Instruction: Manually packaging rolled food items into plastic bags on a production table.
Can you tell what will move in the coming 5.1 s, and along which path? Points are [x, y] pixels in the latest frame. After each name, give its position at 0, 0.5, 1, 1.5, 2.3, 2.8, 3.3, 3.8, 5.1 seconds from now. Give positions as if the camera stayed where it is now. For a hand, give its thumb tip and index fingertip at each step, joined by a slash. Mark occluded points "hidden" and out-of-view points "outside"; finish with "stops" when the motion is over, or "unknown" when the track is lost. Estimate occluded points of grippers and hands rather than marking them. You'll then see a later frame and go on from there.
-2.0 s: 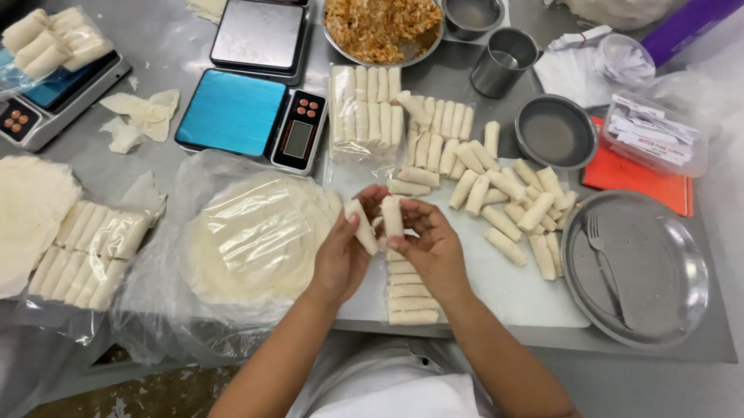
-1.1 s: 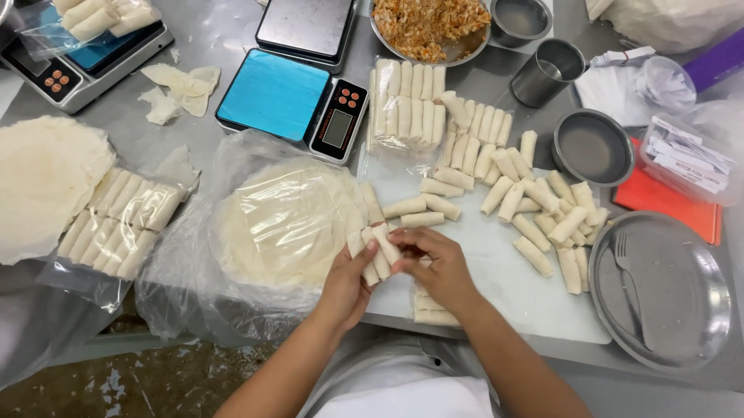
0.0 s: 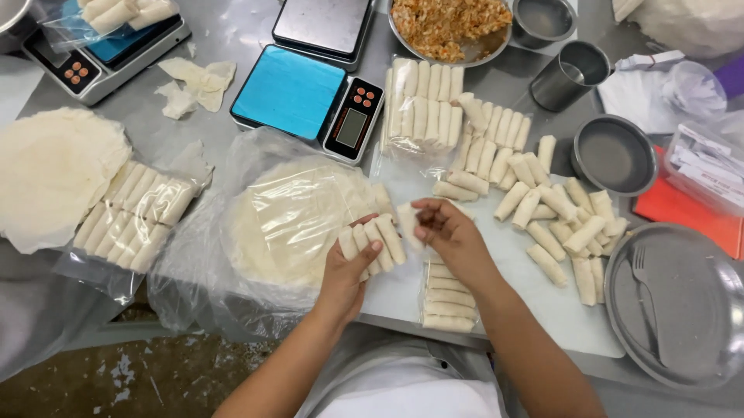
bunch of spring rolls: [372, 245] [374, 251] [389, 253] [424, 271] [564, 359] [508, 365] [489, 330] [455, 305] [455, 305]
clear plastic bag with spring rolls: [449, 297] [449, 297] [449, 297] [451, 289] [454, 276] [469, 287] [465, 291] [458, 284] [450, 292]
left hand: [383, 241]/[373, 215] [390, 251]/[375, 221] [396, 256]/[382, 224] [407, 257]/[418, 240] [478, 350]/[469, 351] [480, 355]/[475, 368] [482, 363]/[478, 369] [429, 293]/[440, 284] [432, 213]/[437, 194]
right hand: [414, 230]/[413, 205] [408, 250]/[398, 232] [422, 247]/[425, 223] [405, 307]/[464, 245] [568, 395]/[563, 308] [490, 386]/[517, 338] [489, 354]/[510, 314] [496, 338]/[493, 302] [454, 220]/[464, 201]

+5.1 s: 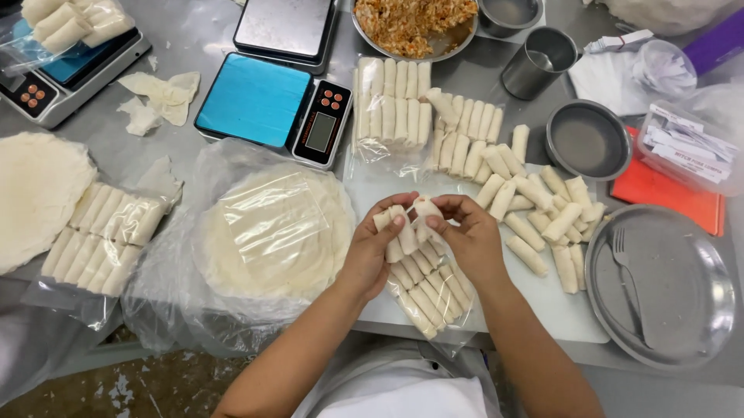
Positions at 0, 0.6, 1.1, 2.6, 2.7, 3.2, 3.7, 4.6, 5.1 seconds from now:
bunch of spring rolls: [405, 226] [368, 225] [396, 237] [474, 233] [479, 224] [395, 263] [413, 238] [403, 245] [449, 233]
clear plastic bag: [274, 221] [274, 221] [274, 221] [274, 221] [275, 217] [309, 227] [313, 234] [394, 230] [436, 208]
left hand: [404, 214]/[409, 194] [374, 208]/[372, 195] [404, 224]/[397, 199] [306, 275]/[312, 246] [286, 270]/[287, 262] [368, 256]/[369, 247] [360, 269]/[376, 226] [431, 276]/[452, 254] [457, 301]/[487, 288]
right hand: [428, 219]/[437, 199] [423, 230]/[420, 208] [420, 240]/[418, 209] [472, 251]/[497, 202] [478, 247]/[505, 196] [406, 283]/[402, 227] [412, 260]/[431, 212] [413, 284]/[431, 229] [440, 261]/[474, 219]

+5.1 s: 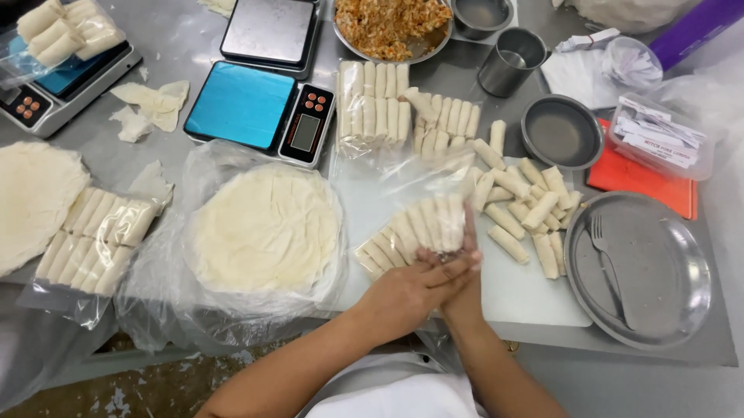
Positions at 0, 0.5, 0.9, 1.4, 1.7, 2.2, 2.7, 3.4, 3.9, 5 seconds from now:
bunch of spring rolls: [435, 224] [473, 212] [486, 223] [455, 238] [464, 225] [511, 231] [387, 285] [405, 277] [413, 295] [410, 262]
clear plastic bag: [421, 200] [469, 199] [489, 253] [468, 262] [475, 250] [511, 257] [423, 286] [436, 277] [441, 294] [433, 261]
left hand: [443, 284]/[469, 270] [458, 310]/[501, 292] [433, 287]/[433, 274] [409, 219]/[400, 209] [426, 252]/[416, 225] [448, 303]/[452, 277] [362, 260]/[388, 249] [375, 246]/[410, 236] [385, 256]/[424, 251] [462, 190]/[461, 171]
right hand: [428, 251]/[458, 209] [462, 236]/[512, 203] [466, 248]/[536, 207] [440, 272]/[480, 209] [448, 261]/[500, 200] [475, 259]/[561, 219] [507, 314]/[469, 262] [467, 276]/[465, 252] [478, 280]/[467, 263] [470, 197]/[489, 194]

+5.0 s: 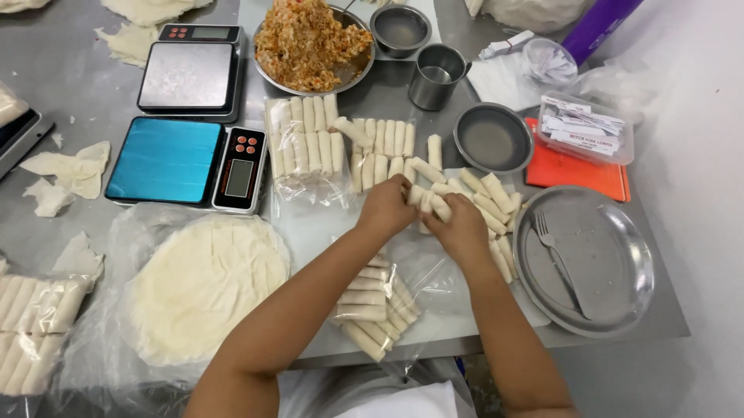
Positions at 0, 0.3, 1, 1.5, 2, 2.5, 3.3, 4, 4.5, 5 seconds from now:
bunch of spring rolls: [363, 290] [363, 290] [363, 290] [363, 290] [363, 290] [363, 290] [363, 290] [363, 290] [360, 274] [358, 257]
clear plastic bag: [393, 288] [393, 288] [393, 288] [393, 288] [393, 288] [393, 288] [393, 288] [393, 288] [379, 280] [365, 272]
bunch of spring rolls: [428, 203] [438, 218] [377, 243] [366, 219] [318, 213] [349, 231] [367, 261] [354, 262] [369, 277] [513, 248]
left hand: [410, 209]/[407, 190] [414, 217]/[422, 198] [383, 233]/[387, 212] [377, 216]/[365, 192] [318, 208]/[303, 185] [352, 233]/[328, 195] [360, 255]/[347, 221] [350, 256]/[337, 223] [360, 275]/[356, 236] [318, 288]/[340, 266]
right hand: [420, 214]/[438, 207] [424, 229]/[439, 212] [427, 211]/[432, 205] [388, 230]/[402, 196] [353, 143]/[356, 125] [369, 243]/[381, 206] [407, 265]/[418, 229] [412, 250]/[411, 224] [396, 298]/[427, 255] [498, 278]/[543, 232]

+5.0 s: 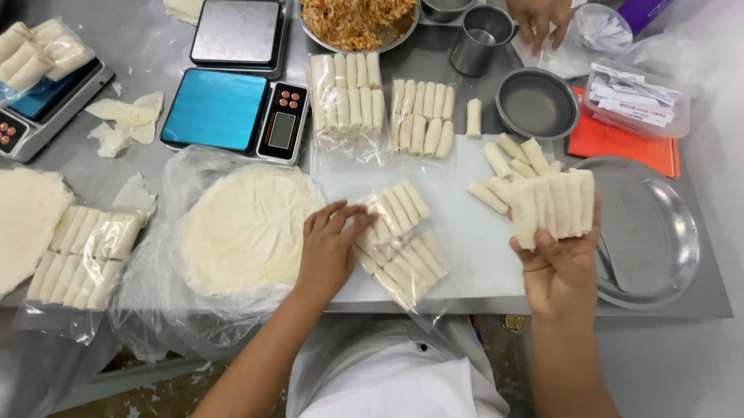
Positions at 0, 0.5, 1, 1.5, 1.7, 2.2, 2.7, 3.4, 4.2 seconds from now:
bunch of spring rolls: [393, 212] [398, 212] [419, 219] [476, 228] [471, 233] [480, 216] stops
clear plastic bag: [398, 230] [408, 235] [430, 241] [486, 251] [482, 254] [495, 257] [485, 253] stops
bunch of spring rolls: [553, 206] [467, 348] [486, 291] [511, 292] [502, 283] [490, 275] stops
left hand: [352, 241]/[375, 221] [434, 285]/[432, 285] [474, 293]/[468, 297] [512, 318]/[506, 322] [507, 324]/[520, 324] [489, 256]/[492, 249] [483, 127]/[489, 121] [465, 175]/[470, 167] [444, 177]/[449, 168]
right hand: [534, 238]/[585, 195] [490, 372]/[468, 294] [479, 311]/[502, 275] [522, 314]/[542, 286] [515, 312]/[537, 280] [555, 289]/[554, 287] [510, 206]/[522, 188] [501, 176]/[503, 164] [479, 204]/[490, 183]

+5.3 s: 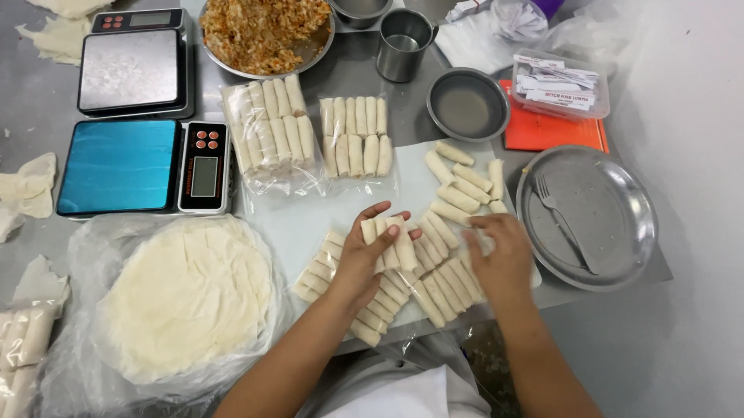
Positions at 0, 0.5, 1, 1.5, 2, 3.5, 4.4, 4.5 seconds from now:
bunch of spring rolls: [388, 244] [387, 251] [383, 252] [375, 254] [398, 253] [382, 272] [494, 228] [491, 235]
left hand: [398, 229]/[389, 204] [399, 237]/[392, 211] [392, 238]/[388, 215] [382, 242]/[377, 217] [403, 257]/[386, 220] [382, 263]/[367, 234] [415, 133]/[423, 124] [435, 92]/[442, 94]
right hand: [455, 236]/[466, 223] [490, 230]/[497, 230] [569, 257]/[561, 250] [499, 221]/[508, 206] [412, 267]/[437, 240] [422, 280]/[424, 241] [496, 251]/[512, 208] [500, 256]/[511, 218]

